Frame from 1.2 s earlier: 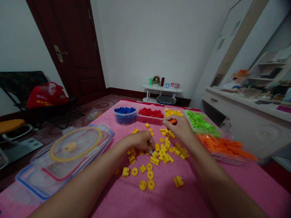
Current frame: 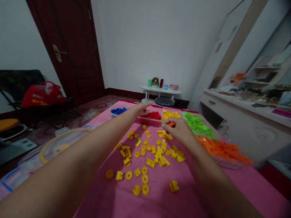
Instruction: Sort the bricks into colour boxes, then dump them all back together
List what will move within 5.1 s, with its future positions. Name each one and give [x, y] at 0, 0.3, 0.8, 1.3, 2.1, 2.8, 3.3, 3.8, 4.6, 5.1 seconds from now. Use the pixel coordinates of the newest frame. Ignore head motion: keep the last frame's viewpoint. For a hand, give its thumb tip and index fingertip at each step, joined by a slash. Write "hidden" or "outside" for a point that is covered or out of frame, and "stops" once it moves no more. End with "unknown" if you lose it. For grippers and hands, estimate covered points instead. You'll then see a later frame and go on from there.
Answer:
small orange brick: [172, 124] [196, 121] hidden hidden hidden hidden hidden hidden hidden hidden
left hand: [153, 103]/[151, 107] [164, 110]/[162, 112] [159, 134]/[161, 128] [157, 139]/[161, 139] [159, 142]/[160, 139] [150, 133]/[151, 130] [154, 132]/[155, 130] [157, 127]/[160, 124] [139, 105]/[139, 104] [131, 101]/[133, 99]
right hand: [163, 125]/[163, 128] [186, 123]/[189, 129] [175, 130]/[173, 129] [170, 135]/[167, 128] [174, 130]/[173, 126] [185, 144]/[185, 145] [166, 135]/[164, 133] [166, 126]/[165, 126] [172, 106]/[171, 109] [99, 187]/[103, 171]

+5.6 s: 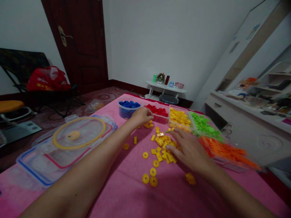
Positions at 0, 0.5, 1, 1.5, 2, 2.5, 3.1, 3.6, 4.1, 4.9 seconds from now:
left hand: [153, 117]/[153, 118] [149, 127]/[150, 125] [148, 130]/[149, 130] [145, 136]/[150, 135] [172, 119]/[173, 119] [143, 113]/[143, 113] [143, 114]/[144, 114] stops
right hand: [168, 146]/[168, 133] [167, 148]/[166, 136] [167, 149]/[166, 145] [168, 143]/[168, 144] [174, 123]/[172, 125] [186, 105]/[184, 108] [170, 133]/[165, 131] [200, 120]/[201, 114] [176, 132]/[172, 130] [174, 134]/[172, 132]

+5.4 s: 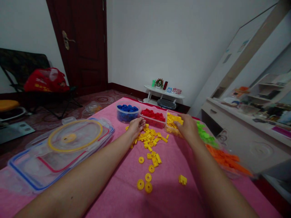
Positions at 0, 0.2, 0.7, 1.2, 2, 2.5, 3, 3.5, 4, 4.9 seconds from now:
chunky yellow brick: [183, 180] [183, 180] [169, 178] [153, 159] hidden hidden hidden hidden hidden hidden
left hand: [143, 118]/[143, 119] [143, 118]/[143, 119] [143, 118]/[144, 119] [143, 118]/[144, 119] [175, 119]/[178, 121] [158, 118]/[160, 121] [154, 130]/[154, 130] [154, 133]/[155, 130] [152, 131]/[153, 131] [151, 131]/[153, 131]
right hand: [175, 122]/[177, 116] [163, 138]/[164, 140] [171, 182]/[168, 184] [151, 160]/[150, 160] [114, 144]/[116, 132] unknown

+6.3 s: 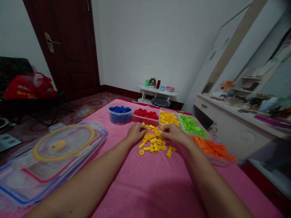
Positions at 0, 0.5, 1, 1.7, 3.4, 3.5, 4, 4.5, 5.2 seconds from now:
left hand: [145, 131]/[147, 131] [145, 131]/[147, 131] [150, 130]/[150, 130] [146, 127]/[148, 126] [147, 126]/[149, 121] [143, 125]/[146, 122] [146, 130]/[147, 123] [148, 128]/[150, 124] [142, 138]/[143, 133]
right hand: [163, 136]/[164, 138] [170, 124]/[171, 119] [165, 135]/[162, 135] [158, 135]/[156, 133] unknown

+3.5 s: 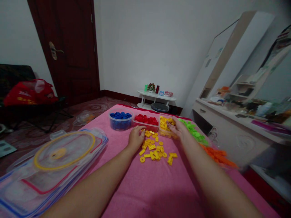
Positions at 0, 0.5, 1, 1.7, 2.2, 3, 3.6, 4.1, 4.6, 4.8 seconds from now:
left hand: [144, 132]/[146, 128] [147, 136]/[147, 129] [148, 134]/[151, 130] [142, 145]/[144, 140] [139, 145]/[143, 138] [155, 128]/[158, 124] [151, 138]/[152, 134] [148, 140]/[150, 138] [147, 131]/[147, 133] [148, 125]/[149, 126]
right hand: [171, 117]/[171, 118] [157, 135]/[152, 130] [158, 140]/[152, 138] [156, 140]/[153, 138] [156, 140]/[153, 138] [159, 127]/[155, 127] [173, 114]/[172, 115] [158, 146]/[160, 146] [159, 129]/[161, 133] [164, 127]/[161, 129]

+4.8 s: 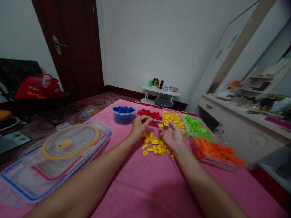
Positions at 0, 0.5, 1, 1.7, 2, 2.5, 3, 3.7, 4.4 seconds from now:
handful of yellow bricks: [163, 125] [164, 131] [161, 131] [158, 130] [167, 128] [162, 133] [167, 127] [173, 121] [173, 121]
left hand: [152, 119]/[152, 120] [154, 125]/[155, 123] [143, 137]/[147, 137] [146, 134]/[148, 132] [156, 119]/[157, 117] [161, 125]/[164, 121] [141, 133]/[139, 131] [151, 158]/[156, 139] [142, 133]/[143, 130]
right hand: [168, 121]/[164, 123] [162, 122]/[159, 125] [152, 137]/[149, 134] [157, 131]/[154, 127] [166, 122]/[162, 121] [164, 119]/[157, 122] unknown

